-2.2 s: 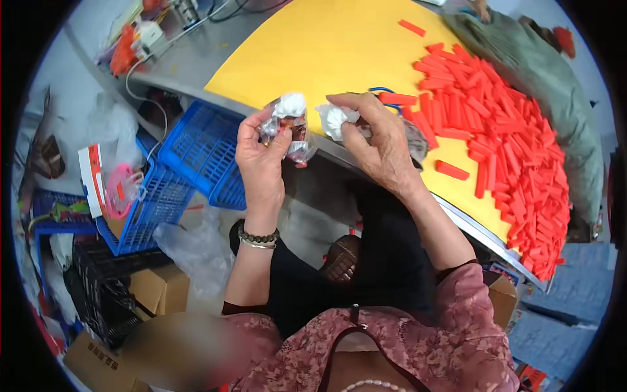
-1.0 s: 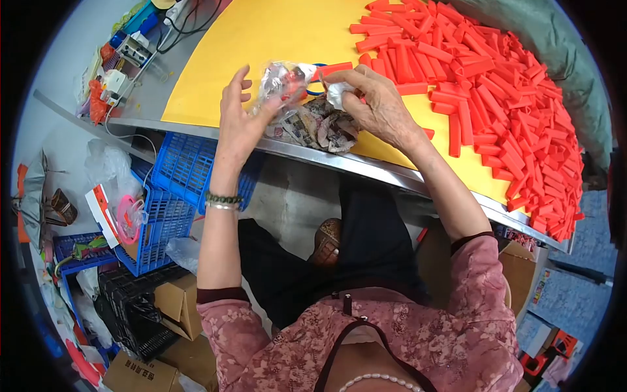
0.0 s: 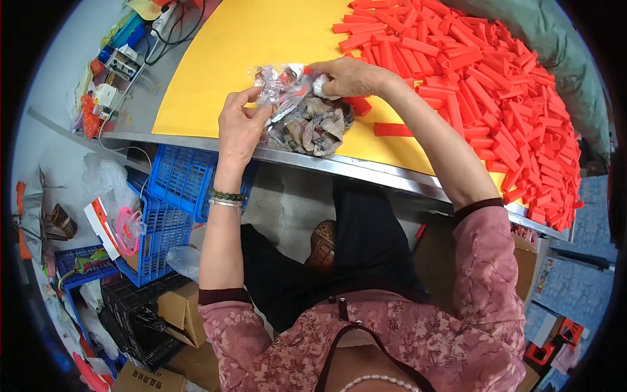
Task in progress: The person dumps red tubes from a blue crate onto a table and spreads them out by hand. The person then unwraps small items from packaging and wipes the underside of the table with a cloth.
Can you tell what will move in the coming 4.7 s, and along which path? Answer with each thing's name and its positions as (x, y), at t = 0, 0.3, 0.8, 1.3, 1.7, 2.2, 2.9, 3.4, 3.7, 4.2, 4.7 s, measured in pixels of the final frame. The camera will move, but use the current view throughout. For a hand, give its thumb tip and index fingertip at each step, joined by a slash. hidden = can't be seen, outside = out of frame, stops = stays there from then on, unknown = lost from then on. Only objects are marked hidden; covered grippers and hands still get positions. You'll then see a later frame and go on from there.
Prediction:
clear plastic bag with wrappers: (280, 90) (267, 94) (268, 94) (259, 90) (272, 94) (282, 107) (273, 111) (257, 125) (250, 160) (227, 206) (232, 223)
crumpled white tissue wad: (321, 86) (319, 86) (311, 101) (290, 105) (288, 109) (285, 113) (285, 125) (271, 135) (265, 168) (238, 211) (239, 232)
white tissue sheet: (295, 71) (286, 71) (271, 72) (253, 74) (253, 78) (265, 69) (255, 84) (236, 103) (227, 141) (209, 190) (216, 205)
left hand: (267, 107)/(259, 92) (256, 99)/(249, 100) (262, 97)/(256, 97) (276, 103)/(276, 96) (294, 120)/(294, 112) (260, 94)/(263, 83) (277, 108)/(251, 88) (255, 119)/(237, 110) (242, 158)/(230, 144) (216, 204)/(215, 190) (220, 217)/(221, 202)
right hand: (326, 89)/(309, 67) (324, 91)/(313, 79) (319, 99)/(312, 85) (293, 104)/(292, 80) (298, 97)/(299, 80) (306, 106)/(306, 100) (296, 86)/(304, 83) (279, 106)/(295, 113) (265, 140)/(261, 131) (234, 188)/(220, 183) (226, 201)/(220, 194)

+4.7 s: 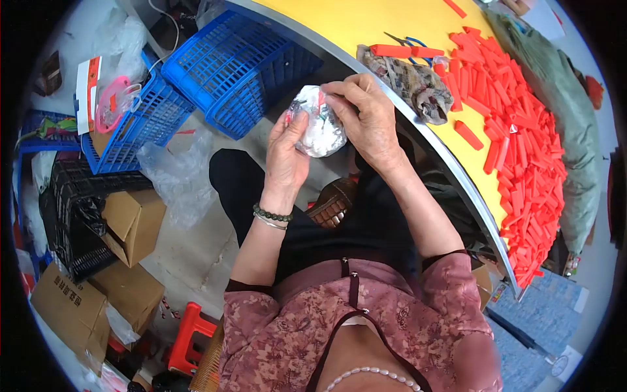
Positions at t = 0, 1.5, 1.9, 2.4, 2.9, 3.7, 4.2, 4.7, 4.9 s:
clear plastic bag with wrappers: (317, 125) (314, 142) (322, 143) (322, 144) (321, 144) (319, 147) (318, 142) (315, 141) (313, 138)
crumpled white tissue wad: (319, 139) (304, 156) (319, 158) (313, 161) (312, 160) (312, 160) (311, 154) (315, 159) (312, 155)
white tissue sheet: (311, 97) (321, 114) (322, 116) (327, 120) (326, 123) (325, 130) (322, 126) (316, 125) (313, 120)
left hand: (302, 113)/(307, 99) (294, 128)/(309, 112) (321, 134)/(323, 118) (313, 131)/(319, 120) (314, 132)/(318, 120) (307, 136)/(311, 121) (303, 128)/(306, 115) (324, 141)/(316, 118) (319, 137)/(311, 113)
right hand: (333, 99)/(335, 87) (331, 134)/(336, 118) (332, 132)/(333, 122) (334, 124)/(335, 116) (338, 113)/(342, 113) (329, 121)/(328, 116) (334, 123)/(334, 118) (325, 117)/(327, 122) (322, 110)/(326, 110)

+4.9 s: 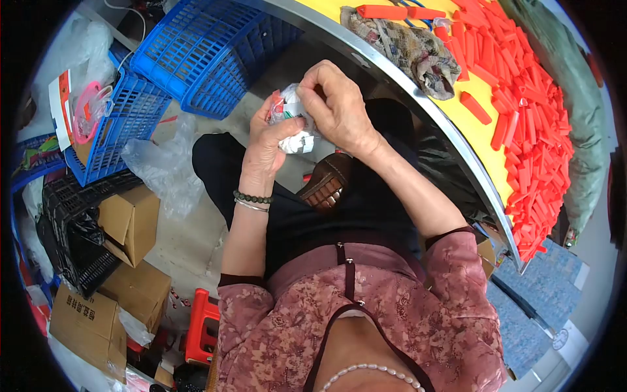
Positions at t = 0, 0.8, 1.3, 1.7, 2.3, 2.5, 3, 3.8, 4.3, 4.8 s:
clear plastic bag with wrappers: (294, 122) (289, 116) (287, 114) (279, 113) (270, 108) (263, 107) (232, 94) (226, 110) (225, 107) (229, 105)
crumpled white tissue wad: (295, 143) (284, 136) (282, 134) (275, 131) (269, 127) (262, 125) (233, 109) (227, 122) (229, 116) (231, 115)
white tissue sheet: (293, 101) (285, 93) (286, 79) (283, 78) (286, 75) (283, 76) (295, 51) (271, 36) (271, 36) (262, 31)
left hand: (302, 121)/(290, 91) (290, 117)/(281, 89) (287, 114)/(280, 87) (278, 111)/(271, 88) (269, 108)/(262, 90) (261, 106)/(254, 90) (233, 94)/(226, 81) (226, 110)/(221, 101) (227, 106)/(226, 99) (231, 105)/(229, 99)
right hand: (301, 90)/(307, 89) (295, 90)/(296, 83) (294, 79)/(296, 71) (299, 83)/(301, 78) (298, 75)/(302, 68) (297, 66)/(301, 65) (306, 49)/(314, 44) (269, 42)/(270, 37) (268, 38)/(273, 34) (259, 31)/(263, 30)

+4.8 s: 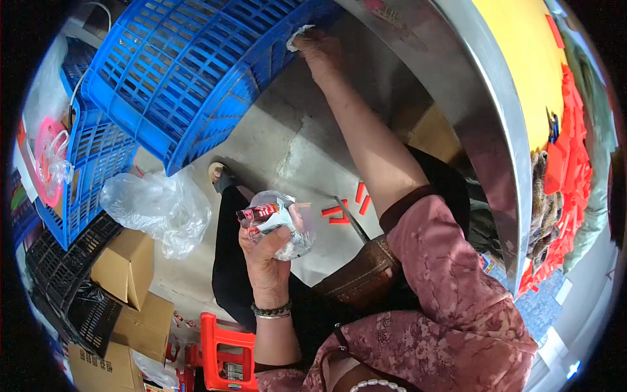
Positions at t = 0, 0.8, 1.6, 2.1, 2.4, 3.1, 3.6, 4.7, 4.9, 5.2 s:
clear plastic bag with wrappers: (279, 224) (285, 221) (290, 220) (291, 220) (290, 219) (298, 217) stops
crumpled white tissue wad: (289, 249) (295, 246) (295, 246) (297, 245) (297, 244) (303, 242) stops
white tissue sheet: (298, 37) (304, 41) (293, 41) (295, 42) (293, 42) (296, 40) (303, 44) (293, 42) (297, 43) (313, 59)
left hand: (286, 231)/(272, 202) (292, 225)/(279, 197) (293, 226)/(279, 198) (294, 226)/(280, 200) (299, 223)/(281, 195) (301, 223)/(282, 199) (304, 223)/(288, 198) (307, 223)/(287, 200) (305, 221)/(286, 197) (302, 219)/(287, 193)
right hand: (293, 38)/(298, 35) (306, 42)/(309, 34) (295, 37)/(302, 33) (297, 39)/(300, 36) (296, 37)/(301, 33) (294, 38)/(299, 38) (305, 41)/(307, 40) (295, 36)/(300, 34) (302, 35)/(308, 33) (323, 53)/(322, 49)

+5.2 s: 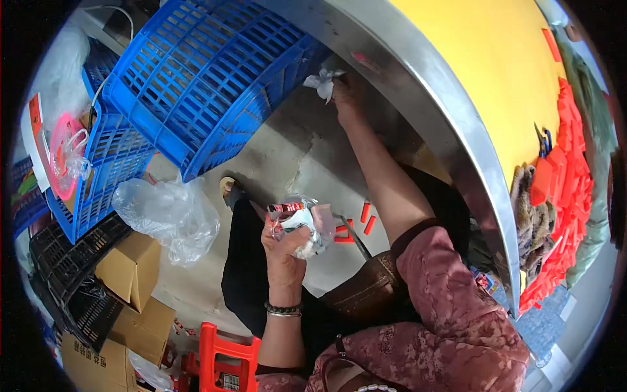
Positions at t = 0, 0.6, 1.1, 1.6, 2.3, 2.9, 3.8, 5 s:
clear plastic bag with wrappers: (302, 226) (302, 225) (301, 224) (300, 223) (293, 224) (288, 221) (316, 263) (407, 337)
crumpled white tissue wad: (306, 249) (305, 247) (306, 249) (303, 247) (299, 246) (293, 242) hidden hidden
white tissue sheet: (322, 83) (307, 68) (302, 72) (312, 71) (319, 68) (338, 138) (319, 275) (392, 326)
left hand: (307, 230)/(294, 206) (306, 229)/(288, 205) (308, 229)/(293, 205) (302, 227)/(291, 203) (299, 226)/(282, 202) (289, 223)/(272, 198) (313, 249)/(302, 229) (403, 317)/(393, 302)
right hand: (332, 78)/(331, 74) (312, 64)/(315, 59) (309, 66)/(309, 59) (321, 66)/(317, 58) (324, 67)/(320, 58) (341, 127)/(335, 122) (333, 268)/(329, 261) (444, 338)/(449, 324)

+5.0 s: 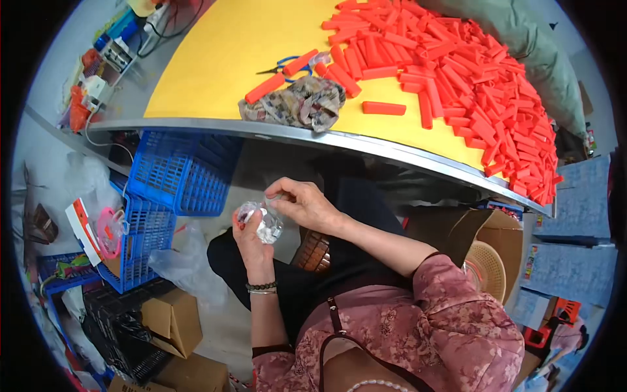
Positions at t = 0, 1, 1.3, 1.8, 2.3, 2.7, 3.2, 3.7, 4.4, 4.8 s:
clear plastic bag with wrappers: (260, 221) (280, 185) (277, 180) (255, 205) (250, 210) (246, 218) (246, 225) (251, 245) (259, 254) (292, 230)
white tissue sheet: (266, 228) (284, 191) (279, 187) (268, 213) (260, 218) (254, 232) (258, 239) (261, 256) (270, 266) (297, 249)
small clear plastic cap: (321, 60) (317, 49) (275, 150) hidden hidden hidden hidden hidden hidden hidden
left hand: (256, 211)/(245, 204) (270, 175)/(264, 163) (260, 169)/(262, 164) (248, 191)/(239, 184) (241, 199)/(234, 191) (232, 212)/(241, 199) (245, 221)/(241, 211) (246, 239)/(241, 232) (254, 248)/(246, 237) (290, 225)/(282, 204)
right hand: (275, 206)/(272, 194) (318, 56)/(329, 50) (298, 149)/(298, 144) (275, 193)/(268, 176) (262, 203)/(265, 203) (255, 219)/(247, 220) (241, 217)/(229, 196) unknown

